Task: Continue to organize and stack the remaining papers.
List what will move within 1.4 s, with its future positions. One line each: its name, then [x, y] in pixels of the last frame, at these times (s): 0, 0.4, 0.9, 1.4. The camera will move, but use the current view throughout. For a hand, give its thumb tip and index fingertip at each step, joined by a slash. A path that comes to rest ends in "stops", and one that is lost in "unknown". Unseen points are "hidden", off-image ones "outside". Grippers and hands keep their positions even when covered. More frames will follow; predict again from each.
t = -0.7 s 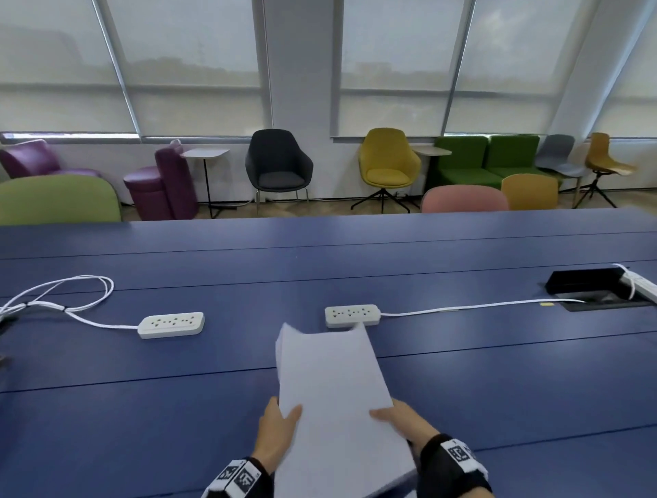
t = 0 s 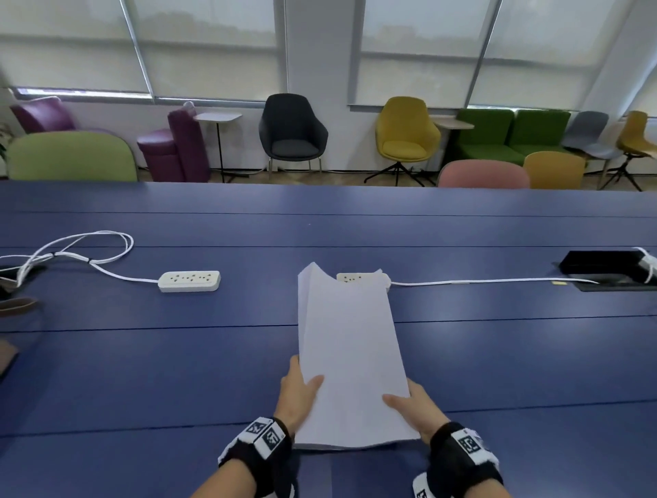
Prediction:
stack of white paper: [351, 359] [372, 356] stops
left hand: [319, 374]/[310, 358] [332, 391]/[326, 376] [343, 388]/[325, 372] [347, 398]/[322, 365]
right hand: [383, 397]/[379, 380] [407, 390]/[412, 389] [407, 389]/[421, 367] [404, 379]/[421, 357]

